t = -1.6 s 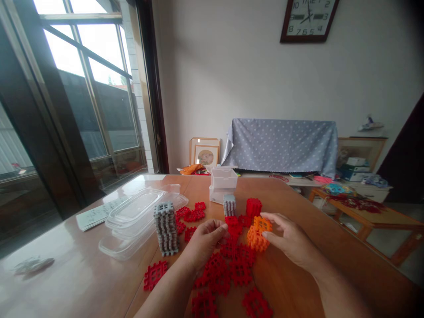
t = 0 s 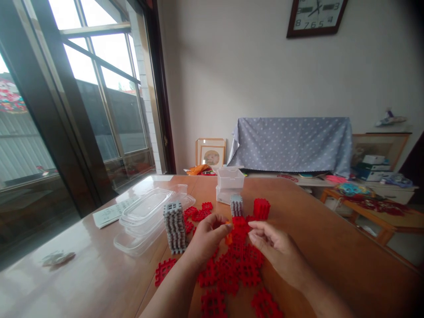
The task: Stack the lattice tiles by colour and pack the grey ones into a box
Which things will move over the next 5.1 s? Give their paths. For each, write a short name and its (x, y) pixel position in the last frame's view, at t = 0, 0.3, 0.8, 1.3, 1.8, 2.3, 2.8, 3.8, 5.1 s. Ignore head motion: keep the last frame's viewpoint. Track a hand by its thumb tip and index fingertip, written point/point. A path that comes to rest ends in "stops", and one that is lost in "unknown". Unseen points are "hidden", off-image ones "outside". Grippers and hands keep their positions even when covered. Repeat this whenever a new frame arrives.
orange lattice tile: (229, 238) (241, 234) (247, 233) (270, 225) (268, 232) (268, 232) (268, 232) hidden hidden
orange lattice tile: (192, 265) (192, 265) (192, 265) (192, 265) (192, 265) (192, 265) (217, 257) (253, 245) (268, 230)
left hand: (231, 227)/(228, 225) (243, 232)/(236, 225) (243, 234)/(236, 227) (238, 228)/(232, 226) (233, 224)/(228, 227) (208, 207)/(206, 221) (208, 207)/(206, 221) (245, 234)/(241, 238) (237, 227)/(234, 233)
right hand: (254, 237)/(248, 226) (250, 236)/(242, 231) (254, 237)/(249, 222) (274, 231)/(269, 212) (276, 235)/(272, 216) (241, 247)/(236, 240) (185, 278)/(184, 263) (253, 228)/(251, 217) (277, 234)/(272, 221)

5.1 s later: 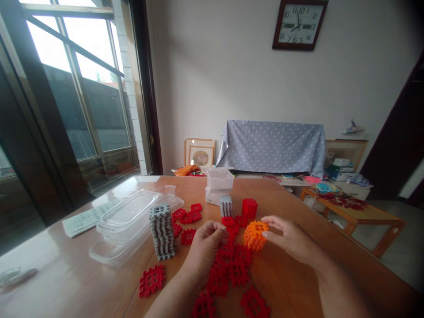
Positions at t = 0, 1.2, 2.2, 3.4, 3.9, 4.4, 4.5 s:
orange lattice tile: hidden hidden (234, 228) (244, 219) (254, 224) (261, 223) (264, 220)
left hand: (228, 228)/(224, 234) (243, 247)/(239, 232) (226, 233)/(222, 232) (239, 208)/(238, 219) (251, 221)/(250, 225) (245, 218)/(247, 220) (240, 215)/(244, 217)
right hand: (265, 232)/(260, 221) (274, 213)/(267, 211) (277, 211)/(269, 212) (269, 214)/(263, 210) (263, 218)/(256, 210) (266, 232)/(257, 212) (268, 228)/(261, 209)

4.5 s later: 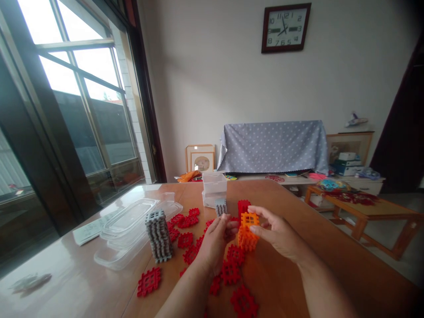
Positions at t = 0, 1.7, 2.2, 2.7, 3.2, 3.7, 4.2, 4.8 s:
stack of orange lattice tiles: (248, 239) (248, 239) (249, 235) (248, 235) (248, 236) (246, 232) stops
left hand: (226, 216)/(232, 219) (237, 222)/(238, 220) (232, 215)/(248, 222) (235, 214)/(255, 224) (229, 215)/(238, 220) unknown
right hand: (253, 228)/(248, 210) (264, 206)/(257, 211) (256, 209)/(244, 216) (255, 208)/(241, 217) (261, 222)/(258, 235) (247, 255)/(252, 265) (241, 249)/(243, 258) (241, 244)/(241, 253)

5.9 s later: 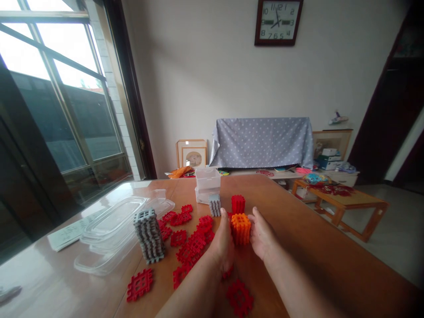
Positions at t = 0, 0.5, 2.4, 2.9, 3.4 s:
stack of orange lattice tiles: (240, 230) (240, 229) (255, 224) (261, 215) (262, 214)
left hand: (227, 209)/(248, 214) (220, 208)/(228, 219) (241, 204)/(255, 217) (247, 196)/(259, 210) (248, 197)/(257, 210)
right hand: (253, 209)/(245, 213) (263, 205)/(254, 210) (268, 207)/(257, 215) (273, 200)/(263, 208) (272, 201)/(264, 207)

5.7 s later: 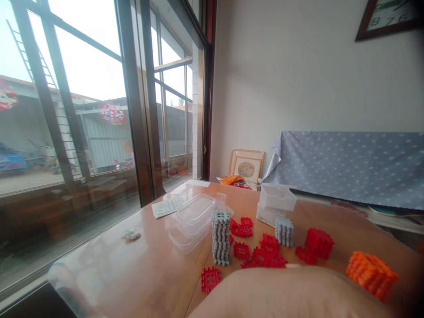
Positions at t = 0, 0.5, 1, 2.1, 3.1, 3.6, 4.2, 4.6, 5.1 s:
red lattice tile: hidden hidden (309, 291) (310, 276) (306, 275) (314, 268) (314, 281) (318, 284) (313, 277)

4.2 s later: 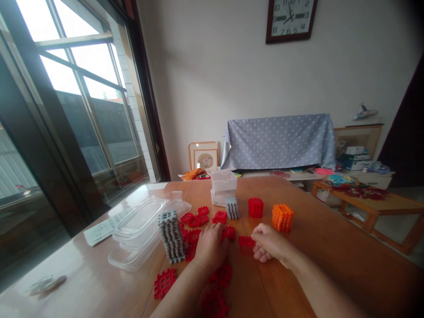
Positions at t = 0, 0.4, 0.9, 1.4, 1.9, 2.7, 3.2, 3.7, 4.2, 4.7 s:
red lattice tile: hidden hidden hidden hidden hidden (235, 230) (238, 231) (249, 235) (247, 239) (247, 238)
left hand: (224, 241)/(225, 236) (226, 241)/(227, 232) (224, 234)/(219, 225) (225, 241)/(223, 228) (218, 237)/(222, 219) (233, 233)/(229, 228) (234, 229)/(228, 231) (231, 227)/(227, 232) (224, 237)/(225, 235) (220, 238)/(221, 238)
right hand: (253, 234)/(253, 238) (253, 252)/(245, 245) (244, 245)/(248, 239) (246, 247)/(247, 240) (245, 248)/(248, 242) (242, 239)/(239, 217) (238, 241)/(237, 220) (252, 243)/(245, 223) (250, 250)/(243, 227) (253, 250)/(242, 230)

